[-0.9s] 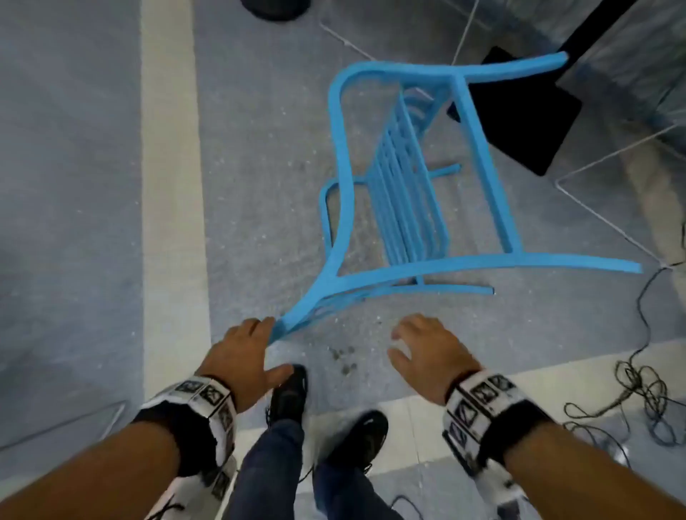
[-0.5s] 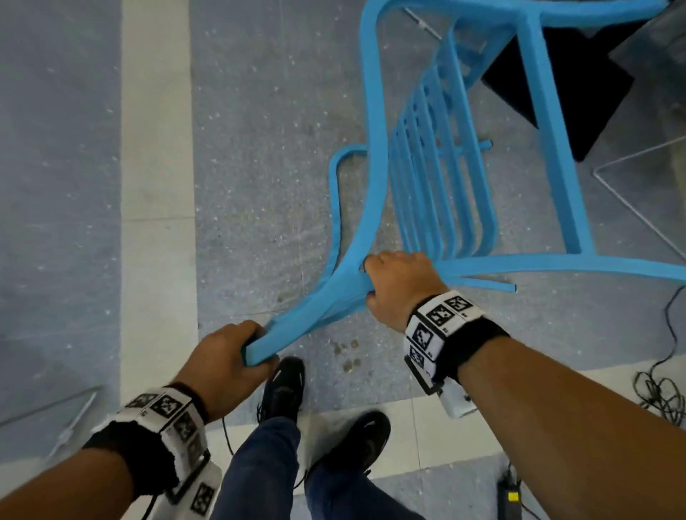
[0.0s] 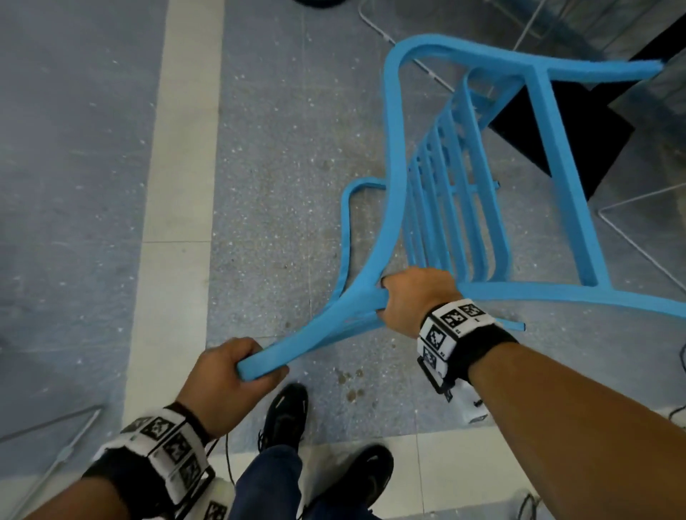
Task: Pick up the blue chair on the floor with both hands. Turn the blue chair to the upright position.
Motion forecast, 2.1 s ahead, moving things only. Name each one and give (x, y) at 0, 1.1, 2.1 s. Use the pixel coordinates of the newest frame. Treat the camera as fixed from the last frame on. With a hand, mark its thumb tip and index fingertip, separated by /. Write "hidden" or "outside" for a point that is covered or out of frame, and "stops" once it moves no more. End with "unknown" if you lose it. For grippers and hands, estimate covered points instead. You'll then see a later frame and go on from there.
blue slatted chair: (448, 214) outside outside
right hand: (376, 303)/(379, 293) outside outside

